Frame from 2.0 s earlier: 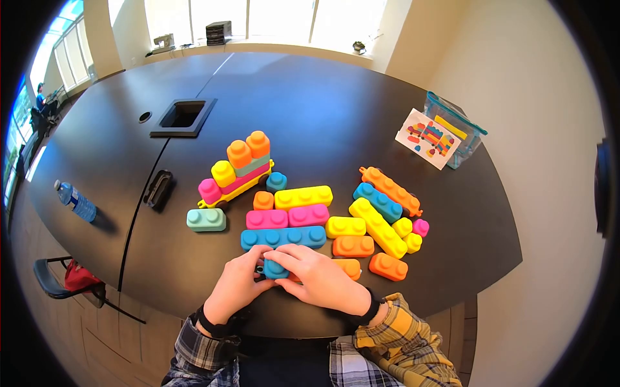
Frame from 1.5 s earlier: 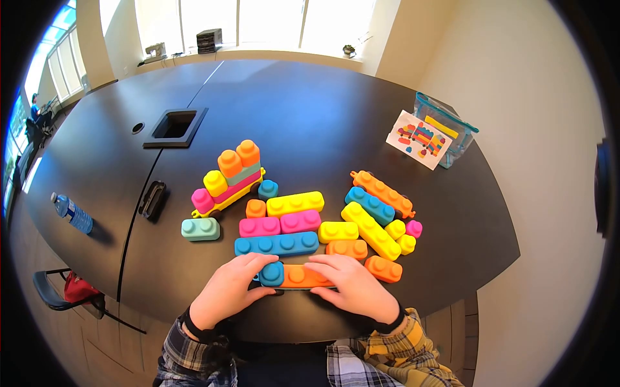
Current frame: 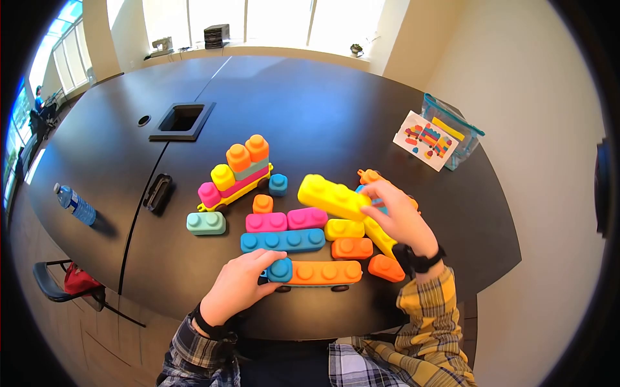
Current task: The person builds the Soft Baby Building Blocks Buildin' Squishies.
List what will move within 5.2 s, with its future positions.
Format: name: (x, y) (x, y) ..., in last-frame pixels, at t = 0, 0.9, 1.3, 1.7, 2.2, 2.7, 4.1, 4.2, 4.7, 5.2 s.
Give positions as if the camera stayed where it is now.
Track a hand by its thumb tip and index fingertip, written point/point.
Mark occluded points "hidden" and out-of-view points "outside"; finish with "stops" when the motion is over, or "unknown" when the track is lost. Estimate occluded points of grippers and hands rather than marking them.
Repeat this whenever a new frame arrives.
mint wheeled base with long orange block: (318, 274) (315, 284) (315, 285) (313, 284) (313, 283) (312, 285) stops
yellow three-stud block: (334, 197) (329, 268) stops
pink two-stud block: (266, 223) (266, 223) (266, 223) (266, 223) (266, 223) (267, 222) (285, 265) stops
left hand: (280, 283)/(283, 255) (280, 283)/(282, 255) (280, 281)/(282, 253) (275, 281)/(276, 251) (275, 277)/(273, 253) (253, 227)/(251, 213) (273, 275)/(272, 255) (275, 276)/(272, 253) (276, 281)/(269, 248) (277, 280)/(271, 248)
right hand: (361, 208)/(361, 193) (341, 279)/(334, 254) (340, 280)/(336, 251) (350, 279)/(353, 254) (350, 279)/(352, 254) (350, 278)/(352, 255) (348, 278)/(350, 255) (347, 277)/(349, 254) (341, 231)/(343, 217) (318, 215)/(320, 207)

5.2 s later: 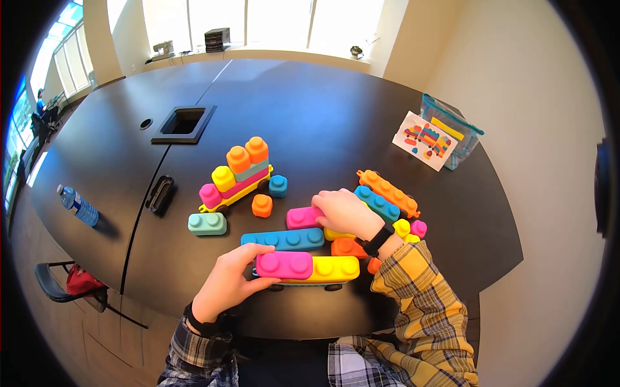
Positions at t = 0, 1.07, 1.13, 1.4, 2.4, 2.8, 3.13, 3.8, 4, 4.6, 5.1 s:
yellow three-stud block: (326, 268) (319, 280) (319, 280) (318, 280) (310, 277) stops
pink two-stud block: (306, 218) (339, 263) (339, 263) (338, 263) (337, 263) (337, 263) (335, 263) (331, 276) (330, 275) stops
blue four-stud block: (283, 239) (283, 239) (283, 239) (283, 239) (283, 239) (281, 238) (290, 224) (311, 254) (310, 254) (309, 249) (311, 249)
left hand: (277, 278)/(270, 247) (277, 274)/(271, 242) (277, 274)/(271, 241) (276, 274)/(270, 242) (260, 263)/(264, 235) (252, 250)/(252, 231) (256, 245)/(254, 212) (269, 269)/(270, 232) (268, 268)/(271, 231) (264, 261)/(269, 224) (262, 255)/(269, 224)
right hand: (318, 215)/(319, 207) (336, 269)/(334, 246) (335, 269)/(333, 246) (336, 270)/(335, 244) (344, 271)/(346, 246) (343, 270)/(345, 245) (353, 259)/(363, 222) (350, 267)/(356, 238) (349, 269)/(354, 240) (349, 261)/(351, 232) (351, 263)/(353, 234)

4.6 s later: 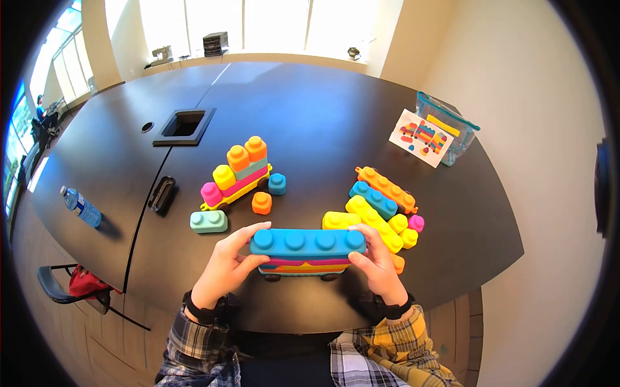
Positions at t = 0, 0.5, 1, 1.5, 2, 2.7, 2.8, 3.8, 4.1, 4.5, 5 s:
blue one-stud block: hidden hidden hidden hidden hidden (262, 226) (271, 180) (291, 158) stops
mint wheeled base with long orange block: (302, 273) (301, 272) (302, 272) (301, 271) (299, 272) (305, 241) (311, 196) (314, 170) stops
yellow three-stud block: (308, 267) (308, 266) (308, 266) (306, 267) (306, 266) (313, 232) (320, 189) (320, 161) stops
pink two-stud block: (283, 262) (283, 262) (281, 261) (281, 262) (281, 261) (282, 219) (291, 175) (302, 151) stops
pink two-stud block: (328, 262) (329, 263) (329, 264) (328, 264) (327, 263) (342, 227) (350, 184) (338, 152) stops
blue four-stud block: (308, 243) (309, 242) (308, 243) (310, 245) (310, 245) (319, 200) (329, 158) (322, 137) stops
orange one-stud block: (262, 203) (262, 203) (262, 202) (262, 229) (264, 235) (270, 178) (281, 136) (293, 124) stops
left hand: (264, 255)/(268, 219) (262, 248)/(268, 218) (260, 209)/(263, 185) (263, 247)/(264, 206) (265, 254)/(268, 216) (267, 204)/(269, 166) (275, 177)/(276, 140) (288, 148)/(284, 126) (253, 157)/(255, 126) (247, 166)/(254, 135) (270, 220)/(272, 184)
right hand: (347, 254)/(348, 225) (348, 255)/(350, 227) (347, 257)/(350, 228) (348, 258)/(350, 230) (347, 259)/(351, 229) (352, 223)/(358, 189) (357, 193)/(365, 159) (343, 163)/(347, 141) (342, 164)/(346, 142) (342, 164)/(346, 144) (384, 195)/(388, 179)

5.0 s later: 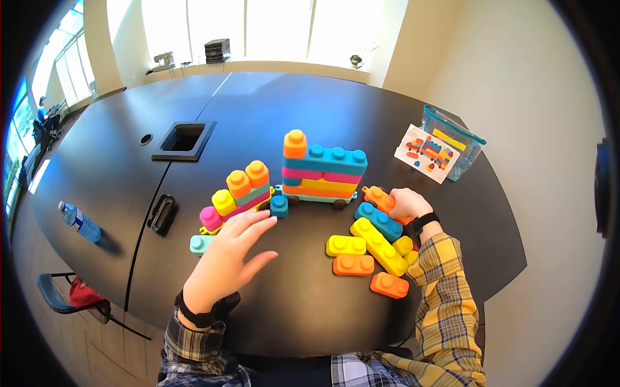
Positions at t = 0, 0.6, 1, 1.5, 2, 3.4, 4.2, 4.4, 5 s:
orange wheeled base: (385, 202) (328, 266) (305, 293) (316, 292) (315, 292) (307, 300) (310, 302) (310, 302) (319, 301)
blue three-stud block: (379, 221) (379, 221) (379, 221) (379, 221) (379, 221) (309, 284) (305, 288) stops
left hand: (272, 252)/(274, 216) (267, 271)/(268, 239) (281, 306)/(283, 268) (282, 302)/(291, 274) (283, 303)/(290, 274) (284, 305)/(282, 257) (287, 298)/(285, 278) stops
right hand: (388, 215)/(393, 198) (342, 276)/(330, 243) (315, 302)/(304, 275) (343, 299)/(339, 280) (356, 282)/(358, 269) (333, 298)/(328, 272) (326, 301)/(322, 274) (325, 300)/(321, 273) (407, 243)/(411, 226)

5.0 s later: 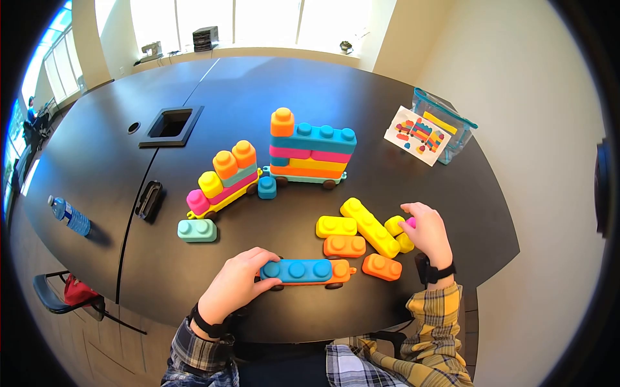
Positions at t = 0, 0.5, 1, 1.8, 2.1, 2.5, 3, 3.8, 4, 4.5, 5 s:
orange wheeled base: (310, 283) (312, 283) (307, 283) (309, 283) (309, 283) (311, 284) (310, 283) (297, 284) (299, 284) (309, 284) (309, 283)
blue three-stud block: (296, 271) (297, 270) (297, 270) (299, 271) (300, 270) (301, 270) (301, 270) (321, 271) stops
yellow one-stud block: (394, 225) (382, 223) (343, 268) stops
orange two-stud block: (344, 246) (344, 246) (344, 246) (344, 246) (344, 246) (345, 246) (328, 239) (287, 268) stops
right hand: (399, 224)/(403, 207) (391, 233)/(391, 218) (353, 271)/(346, 259) (349, 278)/(339, 259) (347, 281)/(336, 256) (365, 247)/(366, 231) (345, 249)/(350, 231) (301, 276)/(303, 255) (313, 277)/(312, 248) (380, 274)/(383, 257) (380, 266)/(383, 245)

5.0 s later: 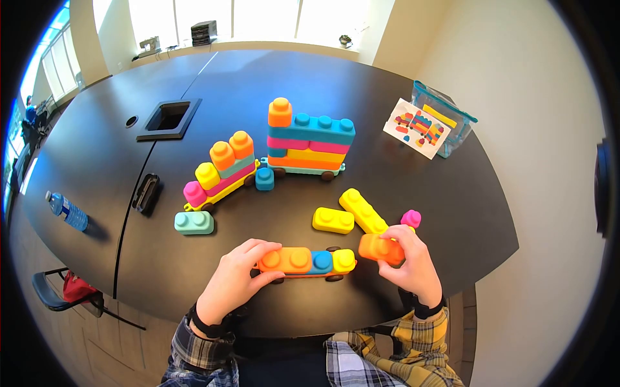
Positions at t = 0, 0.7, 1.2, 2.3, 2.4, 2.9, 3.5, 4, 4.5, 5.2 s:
blue three-stud block: (322, 261) (316, 269) (312, 274) (312, 274) (312, 274) hidden hidden (311, 268) stops
orange two-stud block: (285, 259) (287, 259) (286, 259) (287, 260) (287, 260) (287, 272) (286, 273) (287, 267) stops
orange two-stud block: (381, 249) (338, 258) (338, 259) (337, 259) (337, 259) (327, 258) (327, 259) (337, 252) (337, 250) (339, 258)
yellow two-stud block: (332, 220) (332, 220) (332, 220) (328, 207) (309, 227) (288, 255) (286, 256) (286, 249) stops
yellow one-stud block: (406, 234) (406, 234) (406, 234) (406, 234) (406, 234) (406, 234) (406, 234) (406, 234) (405, 235) (337, 247)
left hand: (282, 274)/(277, 244) (282, 272)/(280, 244) (281, 272)/(280, 243) (274, 265)/(262, 217) (268, 261)/(252, 208) (271, 261)/(273, 237) (270, 264)/(271, 236) (274, 258)/(273, 232) (273, 255)/(272, 229) (275, 253)/(273, 228)
right hand: (379, 259)/(382, 237) (335, 271)/(323, 247) (338, 273)/(333, 241) (343, 218)/(348, 200) (331, 235)/(335, 215) (305, 263)/(308, 243) (303, 263)/(306, 244) (357, 242)/(363, 207) (406, 239)/(409, 222) (345, 259)/(341, 228)

